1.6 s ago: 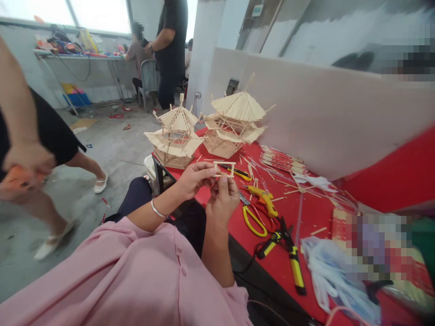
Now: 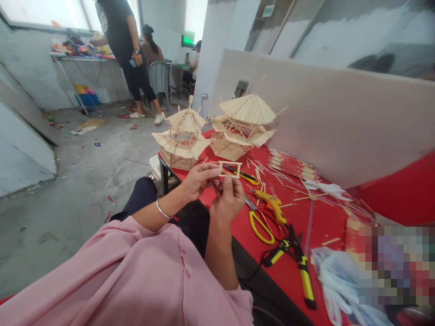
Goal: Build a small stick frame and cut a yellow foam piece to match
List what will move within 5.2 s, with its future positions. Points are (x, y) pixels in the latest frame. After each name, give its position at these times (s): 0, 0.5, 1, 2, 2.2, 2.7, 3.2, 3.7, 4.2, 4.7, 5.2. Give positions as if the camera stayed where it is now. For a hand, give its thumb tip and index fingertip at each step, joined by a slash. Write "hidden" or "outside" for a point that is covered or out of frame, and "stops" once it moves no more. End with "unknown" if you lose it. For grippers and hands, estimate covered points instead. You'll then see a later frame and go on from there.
small rectangular stick frame: (230, 169) (222, 166) (217, 168) (209, 169) (207, 169) (208, 171) (208, 172) (207, 174) (207, 172) (211, 171) (212, 162)
left hand: (244, 173)/(241, 174) (239, 170)/(235, 170) (232, 169)/(230, 168) (224, 174)/(228, 173) (222, 175)/(227, 173) (224, 175)/(226, 175) (225, 177)/(225, 177) (222, 178)/(225, 175) (221, 171)/(225, 175) (220, 162)/(228, 170) (230, 153)/(239, 147)
right hand: (250, 178)/(246, 182) (237, 179)/(252, 175) (233, 169)/(246, 171) (228, 173)/(235, 174) (227, 174)/(235, 173) (229, 177)/(235, 173) (227, 180)/(228, 179) (230, 181)/(227, 178) (236, 181)/(240, 163) (230, 179)/(242, 163) (231, 170)/(239, 153)

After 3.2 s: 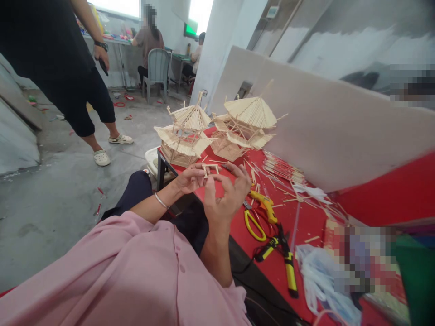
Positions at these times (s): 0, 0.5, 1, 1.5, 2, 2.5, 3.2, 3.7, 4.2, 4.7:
small rectangular stick frame: (211, 170) (211, 172) (211, 170) (215, 169) (215, 160) (220, 160) (221, 167) (218, 169) stops
left hand: (229, 176)/(228, 176) (227, 177)/(228, 174) (225, 170)/(228, 175) (224, 161)/(231, 169) (233, 152)/(243, 146) (235, 153)/(242, 149) (237, 157)/(245, 159) (226, 162)/(239, 165) (228, 167)/(239, 168) (233, 169)/(240, 170)
right hand: (233, 180)/(234, 179) (235, 181)/(233, 178) (240, 181)/(244, 163) (233, 179)/(246, 163) (234, 170)/(244, 153) (248, 169)/(245, 166) (250, 173)/(244, 178) (243, 176)/(240, 178) stops

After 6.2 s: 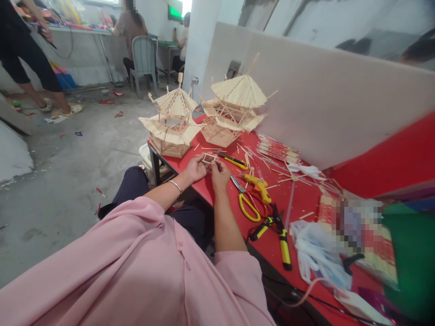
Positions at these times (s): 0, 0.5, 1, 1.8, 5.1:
small rectangular stick frame: (209, 159) (209, 159) (211, 159) (214, 158) (221, 163)

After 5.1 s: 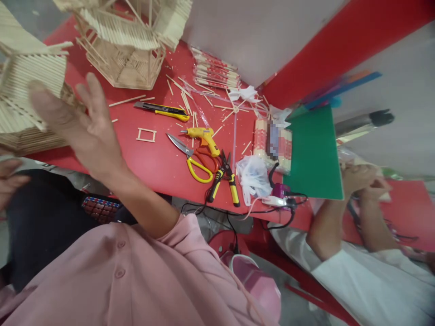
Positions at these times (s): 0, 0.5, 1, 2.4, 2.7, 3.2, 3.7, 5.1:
yellow foam sheet: hidden hidden (14, 45) (63, 269) (24, 294) hidden hidden (103, 132)

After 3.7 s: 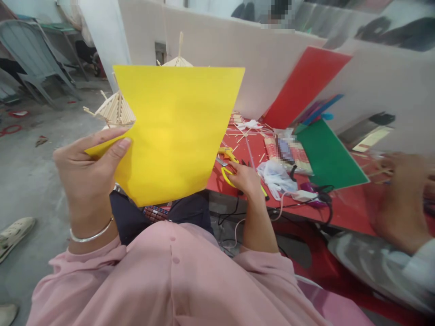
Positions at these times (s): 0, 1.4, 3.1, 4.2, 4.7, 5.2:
yellow foam sheet: (175, 134) (208, 140) (202, 195) (222, 131) (229, 132) (236, 136)
scissors with yellow and red handles: (226, 168) hidden (219, 204) (199, 213) (199, 211) (195, 210)
left hand: (153, 144)/(145, 131) (177, 158)/(172, 154) (186, 201)/(185, 198) (195, 167)/(195, 165) (193, 165)/(196, 165) (190, 166)/(197, 169)

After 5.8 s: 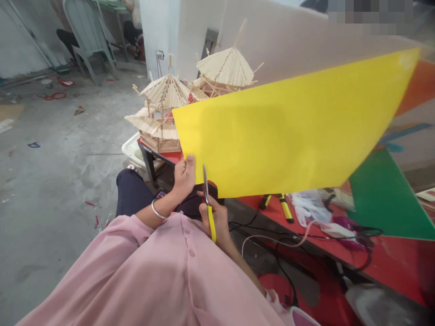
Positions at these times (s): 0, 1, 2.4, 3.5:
yellow foam sheet: (282, 136) (229, 150) (276, 155) (240, 161)
scissors with yellow and red handles: (208, 203) (207, 204) (217, 250) (213, 184)
left hand: (212, 157)/(213, 172) (225, 174)/(221, 169) (213, 175)/(212, 164) (228, 158)/(224, 157)
right hand: (221, 205)/(218, 196) (222, 210)/(212, 202) (266, 294)/(207, 232) (233, 184)/(221, 180)

